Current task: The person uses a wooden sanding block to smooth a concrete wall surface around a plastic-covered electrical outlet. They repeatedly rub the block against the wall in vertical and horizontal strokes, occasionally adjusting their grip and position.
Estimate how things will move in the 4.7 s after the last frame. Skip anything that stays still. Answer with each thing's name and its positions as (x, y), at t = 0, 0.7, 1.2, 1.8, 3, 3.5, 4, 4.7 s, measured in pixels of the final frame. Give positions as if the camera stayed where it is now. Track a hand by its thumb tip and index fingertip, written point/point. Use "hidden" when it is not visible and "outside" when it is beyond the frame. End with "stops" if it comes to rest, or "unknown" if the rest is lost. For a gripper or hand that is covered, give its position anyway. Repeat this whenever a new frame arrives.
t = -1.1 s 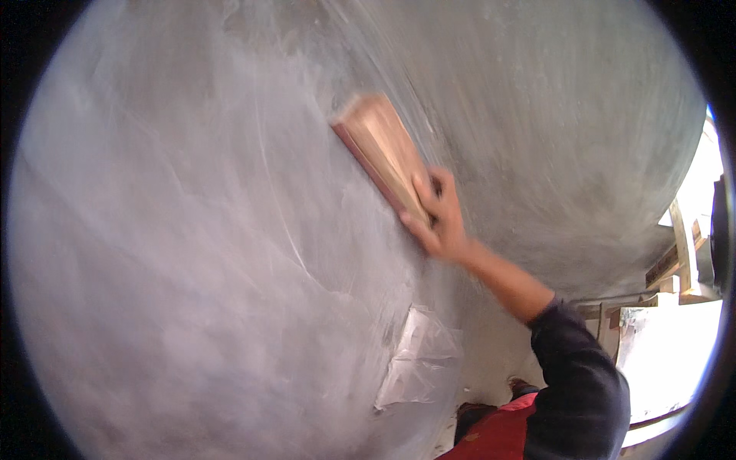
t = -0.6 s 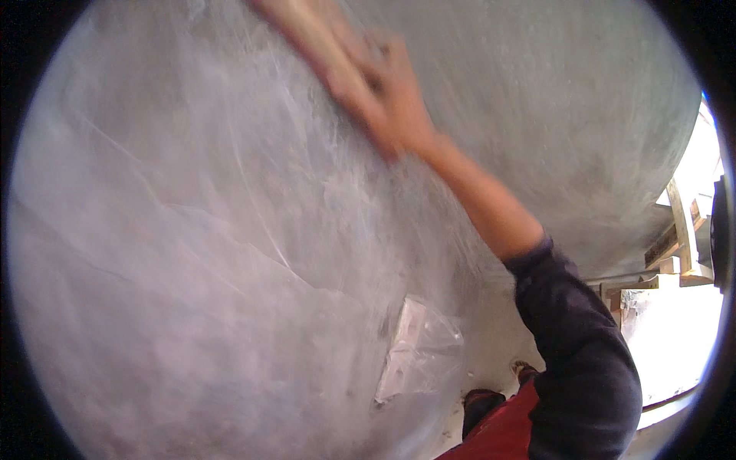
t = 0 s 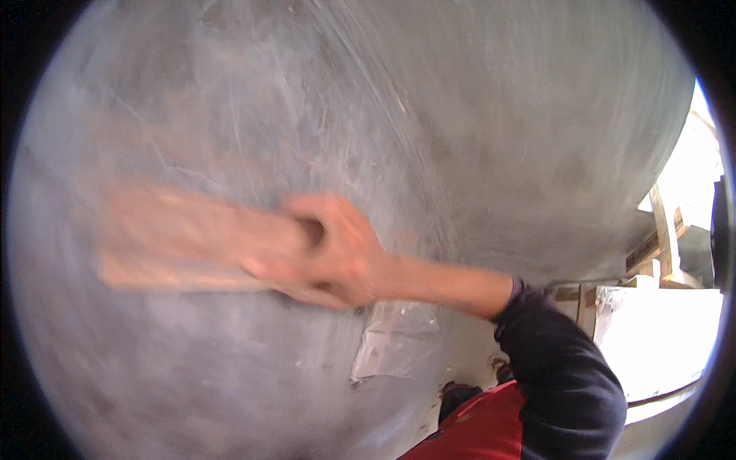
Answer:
wooden sanding block: (219, 242) (202, 4) (72, 68) (193, 436) outside (541, 457) outside outside
right hand: (292, 256)/(269, 227) (210, 71)/(208, 14) (79, 143)/(74, 73) (219, 410)/(184, 408) outside (546, 447)/(530, 451) outside outside

